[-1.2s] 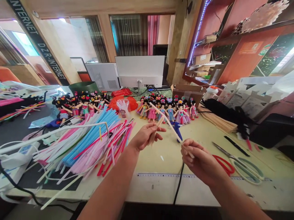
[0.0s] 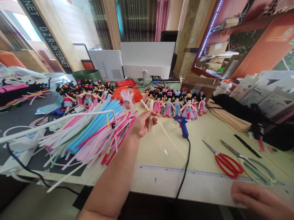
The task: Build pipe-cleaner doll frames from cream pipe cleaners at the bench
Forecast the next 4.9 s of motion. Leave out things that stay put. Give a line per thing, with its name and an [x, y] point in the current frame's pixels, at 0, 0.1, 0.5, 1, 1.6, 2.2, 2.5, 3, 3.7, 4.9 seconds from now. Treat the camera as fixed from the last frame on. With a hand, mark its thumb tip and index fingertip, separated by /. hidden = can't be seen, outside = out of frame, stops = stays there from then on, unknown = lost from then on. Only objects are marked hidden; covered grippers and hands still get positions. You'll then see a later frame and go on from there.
folded cream pipe cleaner (doll body): [151, 114] [155, 116] [160, 122] [159, 122] [156, 118] [159, 120] [159, 119] [156, 117] stops
long cream pipe cleaner (doll arms): [162, 126] [165, 131] [168, 138] [166, 137] [165, 131] [166, 128] [164, 127] [162, 125] stops
left hand: [151, 112]/[153, 114] [155, 114]/[157, 115] [163, 118]/[164, 121] [162, 117]/[165, 122] [159, 115]/[160, 119] [163, 118]/[163, 122] [163, 117]/[163, 121] [158, 114]/[160, 118] stops

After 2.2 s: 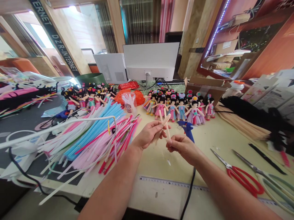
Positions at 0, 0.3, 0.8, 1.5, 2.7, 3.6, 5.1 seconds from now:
folded cream pipe cleaner (doll body): [161, 127] [161, 126] [158, 124] [157, 123] [157, 122] [156, 122] [154, 121]
long cream pipe cleaner (doll arms): [169, 136] [167, 136] [164, 132] [163, 132] stops
left hand: [166, 125]/[166, 130] [165, 124]/[166, 129] [161, 120]/[162, 125] [160, 120]/[162, 124] [160, 120]/[161, 123] [159, 119]/[161, 123] [157, 119]/[158, 121]

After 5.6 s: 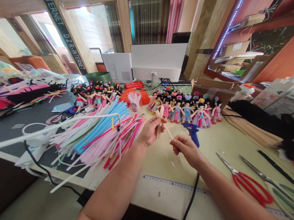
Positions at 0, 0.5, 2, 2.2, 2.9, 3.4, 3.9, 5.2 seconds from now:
folded cream pipe cleaner (doll body): [160, 120] [160, 121] [183, 133] [183, 130] [177, 131] [177, 130] [177, 131] [182, 131]
long cream pipe cleaner (doll arms): [167, 130] [168, 128] [179, 140] [179, 142] [189, 140] [196, 127] [183, 134] [183, 135]
left hand: [163, 119]/[164, 121] [163, 119]/[165, 121] [184, 132]/[184, 138] [181, 131]/[183, 135] [179, 131]/[180, 133] [176, 129]/[177, 134] [178, 132]/[179, 136] [182, 132]/[180, 136]
right hand: [171, 139]/[172, 146] [173, 136]/[173, 141] [183, 131]/[185, 134] [183, 131]/[184, 133] [187, 129]/[185, 132] [198, 125]/[196, 125] [185, 136]/[181, 137] [182, 133]/[179, 127]

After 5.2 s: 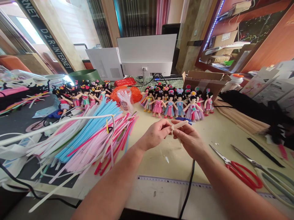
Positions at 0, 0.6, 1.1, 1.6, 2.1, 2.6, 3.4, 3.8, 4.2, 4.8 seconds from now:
folded cream pipe cleaner (doll body): [174, 127] [174, 128] [174, 128] [173, 129] [172, 131] [172, 131] [162, 123] [167, 121] [178, 130] [181, 135]
long cream pipe cleaner (doll arms): [175, 131] [177, 135] [179, 135] [177, 132] [175, 133] [176, 131] [175, 122] [172, 120] [180, 124] [182, 125]
left hand: [174, 128]/[172, 132] [177, 128]/[173, 133] [176, 128]/[172, 129] [178, 131]/[181, 129] [177, 134]/[177, 131] [178, 132]/[175, 130] [169, 121]/[163, 119] [170, 121]/[166, 120] [178, 130]/[175, 130] [180, 135]/[177, 136]
right hand: [174, 130]/[171, 123] [175, 130]/[170, 127] [175, 131]/[171, 128] [175, 131]/[171, 131] [173, 132]/[170, 133] [173, 133]/[169, 134] [182, 126]/[177, 119] [175, 128]/[169, 128] [180, 127]/[176, 130] [183, 127]/[181, 132]

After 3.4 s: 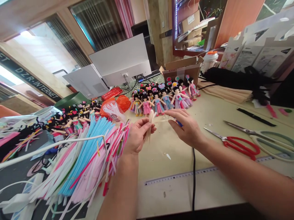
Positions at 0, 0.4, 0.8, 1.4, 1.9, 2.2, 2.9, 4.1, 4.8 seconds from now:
folded cream pipe cleaner (doll body): [149, 126] [153, 122] [165, 127] [169, 132] [162, 131] [162, 133] [162, 133] [165, 138] [177, 154]
long cream pipe cleaner (doll arms): [162, 120] [157, 119] [166, 121] [167, 122] [167, 124] [168, 126] [168, 125] [171, 130] [174, 135]
left hand: [154, 122]/[150, 121] [155, 122]/[153, 121] [164, 128]/[163, 129] [167, 132]/[166, 133] [166, 131]/[161, 131] [167, 132]/[161, 132] [167, 131]/[164, 132] [170, 140]/[163, 140] [175, 151]/[175, 153]
right hand: [169, 122]/[163, 116] [163, 126]/[158, 128] [165, 124]/[164, 128] [167, 125]/[169, 128] [166, 129]/[160, 124] [166, 131]/[158, 127] [166, 131]/[164, 130] [163, 139]/[166, 139] [172, 151]/[171, 148]

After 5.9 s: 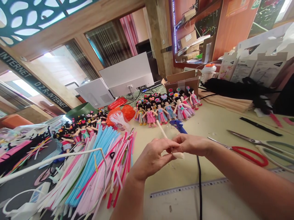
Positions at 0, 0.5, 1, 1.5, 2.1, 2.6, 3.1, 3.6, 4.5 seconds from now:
folded cream pipe cleaner (doll body): [177, 155] [172, 146] [166, 141] [165, 141] [165, 140] [165, 137] [168, 136] [168, 134] [164, 134]
long cream pipe cleaner (doll arms): [166, 137] [157, 134] [163, 137] [164, 138] [164, 138] [164, 136] [166, 135] [163, 134] [160, 133]
left hand: [182, 158]/[181, 150] [174, 145]/[172, 145] [167, 141]/[166, 145] [164, 139]/[164, 143] [163, 138]/[164, 142] [163, 139]/[165, 137] [164, 138]/[166, 141] [170, 136]/[171, 132] [167, 135]/[164, 133]
right hand: [175, 157]/[175, 157] [168, 145]/[173, 147] [165, 140]/[169, 143] [167, 138]/[168, 141] [168, 138]/[168, 141] [168, 137]/[167, 141] [170, 135]/[171, 140] [170, 133]/[171, 138] [170, 133]/[171, 137]

